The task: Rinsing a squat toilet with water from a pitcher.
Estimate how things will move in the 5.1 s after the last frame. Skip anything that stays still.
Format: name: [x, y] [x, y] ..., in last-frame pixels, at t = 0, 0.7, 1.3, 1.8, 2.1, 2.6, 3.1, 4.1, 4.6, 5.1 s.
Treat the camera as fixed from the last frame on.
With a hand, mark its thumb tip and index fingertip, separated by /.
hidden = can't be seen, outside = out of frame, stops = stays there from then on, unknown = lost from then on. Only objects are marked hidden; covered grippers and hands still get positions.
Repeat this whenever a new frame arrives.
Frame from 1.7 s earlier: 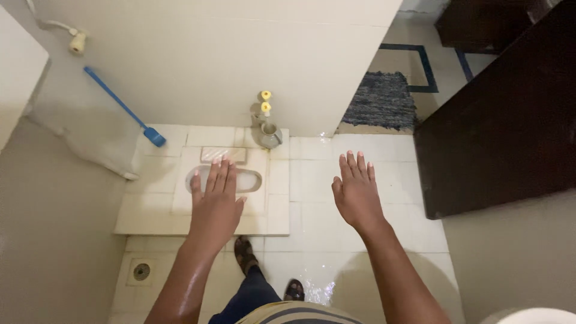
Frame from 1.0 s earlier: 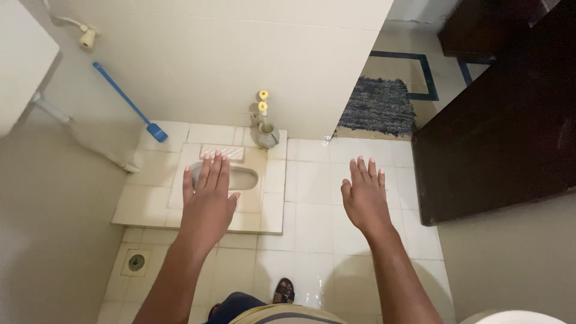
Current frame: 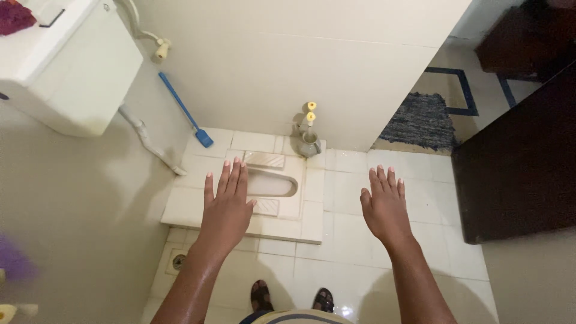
left hand: [253, 201]/[242, 164] [230, 208]/[218, 172] [283, 222]/[270, 181] [316, 229]/[302, 192] [319, 223]/[308, 184] [318, 218]/[304, 183] [283, 211]/[267, 180] [250, 163]/[238, 132] [272, 135]/[257, 111] [279, 125]/[264, 110]
right hand: [365, 191]/[374, 170] [345, 201]/[358, 178] [394, 202]/[405, 177] [416, 207]/[424, 179] [411, 210]/[418, 184] [416, 204]/[425, 177] [386, 188]/[392, 162] [346, 147]/[356, 125] [343, 113]/[347, 96] [319, 127]/[326, 120]

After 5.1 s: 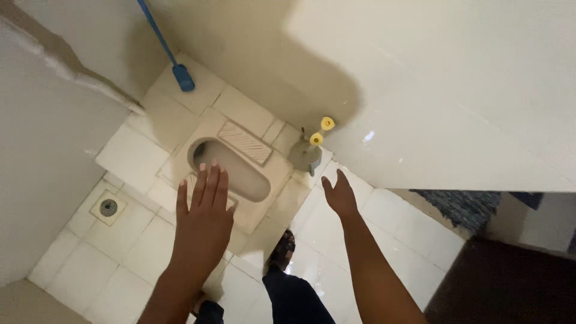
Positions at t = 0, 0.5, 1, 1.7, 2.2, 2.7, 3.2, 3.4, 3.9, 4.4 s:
grey plastic pitcher with spout: [305, 156] [305, 156] [318, 156] [326, 256] outside outside outside outside outside outside
left hand: [232, 207]/[221, 171] [240, 197]/[232, 167] [238, 216]/[231, 189] [164, 259]/[156, 216] outside/[136, 320] outside outside outside outside outside
right hand: [324, 179]/[340, 170] [325, 158]/[327, 170] [319, 159]/[317, 166] [334, 251]/[331, 263] outside outside outside outside outside outside

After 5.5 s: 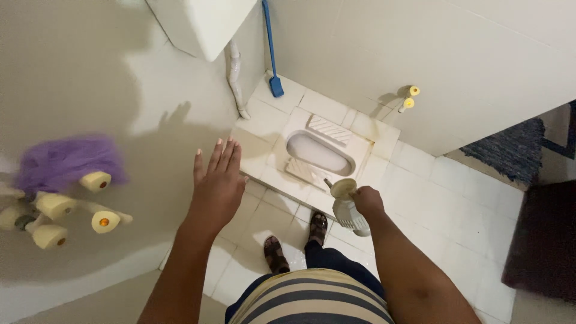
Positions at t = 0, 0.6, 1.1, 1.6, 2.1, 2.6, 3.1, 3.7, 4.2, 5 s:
grey plastic pitcher with spout: [348, 206] [348, 151] [364, 139] [387, 170] [398, 201] [384, 201] [364, 173] [337, 161] [350, 204] [362, 264]
left hand: [245, 178]/[236, 146] [277, 136]/[266, 103] [296, 114]/[287, 81] [326, 92]/[324, 59] [342, 88]/[348, 56] [329, 90]/[335, 58] [284, 88]/[285, 53] [261, 94]/[259, 57] [275, 128]/[273, 90] [289, 196]/[287, 160]
right hand: [349, 193]/[356, 198] [352, 138]/[357, 139] [367, 122]/[373, 126] [397, 154]/[403, 161] [413, 186]/[417, 193] [401, 186]/[404, 194] [377, 157]/[382, 164] [343, 146]/[349, 150] [353, 190]/[359, 192] [366, 246]/[375, 250]

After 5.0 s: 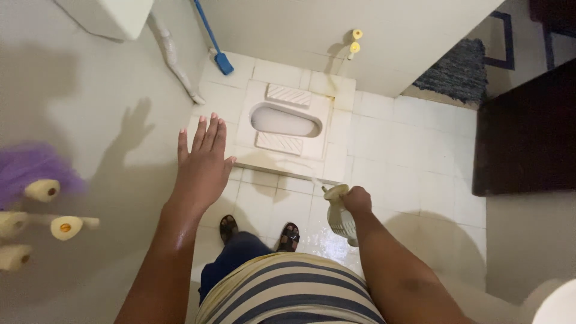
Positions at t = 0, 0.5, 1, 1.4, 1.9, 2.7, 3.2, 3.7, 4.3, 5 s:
grey plastic pitcher with spout: [340, 213] [288, 191] [250, 173] [241, 155] [250, 73] [327, 31] [382, 57] [386, 62] [385, 60] [412, 100]
left hand: [232, 158]/[219, 122] [138, 170]/[116, 133] [102, 160]/[80, 122] [104, 137]/[78, 100] [150, 80]/[124, 45] [200, 47]/[185, 13] [223, 29]/outside [231, 29]/outside [282, 35]/[272, 1] [331, 63]/[321, 34]
right hand: [340, 195]/[350, 196] [280, 177]/[290, 177] [238, 161]/[248, 159] [227, 138]/[237, 136] [238, 55]/[247, 51] [317, 1]/outside [378, 24]/[390, 22] [385, 29]/[398, 30] [375, 39]/[385, 35] [426, 80]/[436, 89]

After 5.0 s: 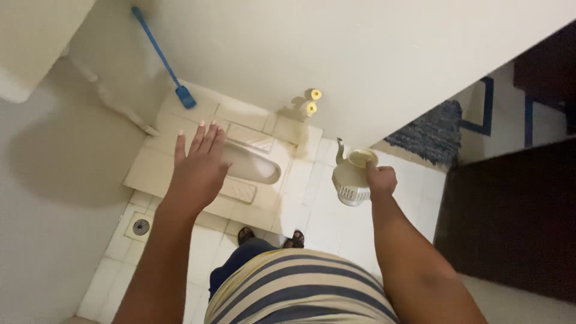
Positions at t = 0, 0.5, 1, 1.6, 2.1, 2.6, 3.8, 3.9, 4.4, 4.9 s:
grey plastic pitcher with spout: [354, 176] [366, 197] [353, 167] [322, 138] [303, 126] [307, 128] stops
left hand: [229, 162]/[220, 129] [230, 157]/[226, 124] [249, 145]/[233, 114] [286, 123]/[271, 102] [294, 133]/[280, 119] [290, 131]/[278, 113] [274, 139]/[270, 105] [273, 152]/[271, 117] [298, 224]/[287, 181] [292, 244]/[275, 198]
right hand: [366, 162]/[377, 171] [379, 188]/[385, 194] [359, 158]/[367, 163] [332, 134]/[338, 138] [315, 126]/[320, 130] [322, 113]/[325, 104] [370, 139]/[384, 120] [372, 146]/[386, 127] [382, 199]/[397, 175] [377, 215]/[395, 190]

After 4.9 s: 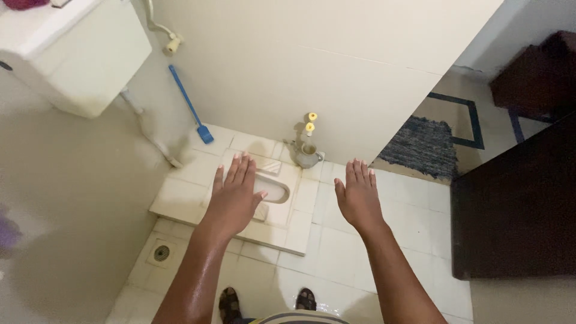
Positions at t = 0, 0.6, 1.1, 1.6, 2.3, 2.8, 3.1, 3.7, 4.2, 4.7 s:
left hand: [263, 192]/[250, 159] [228, 194]/[216, 161] [223, 197]/[216, 164] [224, 197]/[217, 163] [224, 193]/[216, 160] [222, 192]/[214, 158] [224, 191]/[217, 158] [253, 192]/[243, 161] [257, 190]/[247, 158] [263, 146]/[261, 119]
right hand: [337, 181]/[351, 163] [309, 189]/[329, 171] [309, 190]/[328, 173] [309, 189]/[327, 174] [308, 188]/[325, 172] [309, 193]/[327, 171] [320, 195]/[331, 168] [347, 189]/[355, 161] [344, 181]/[352, 156] [335, 152]/[346, 133]

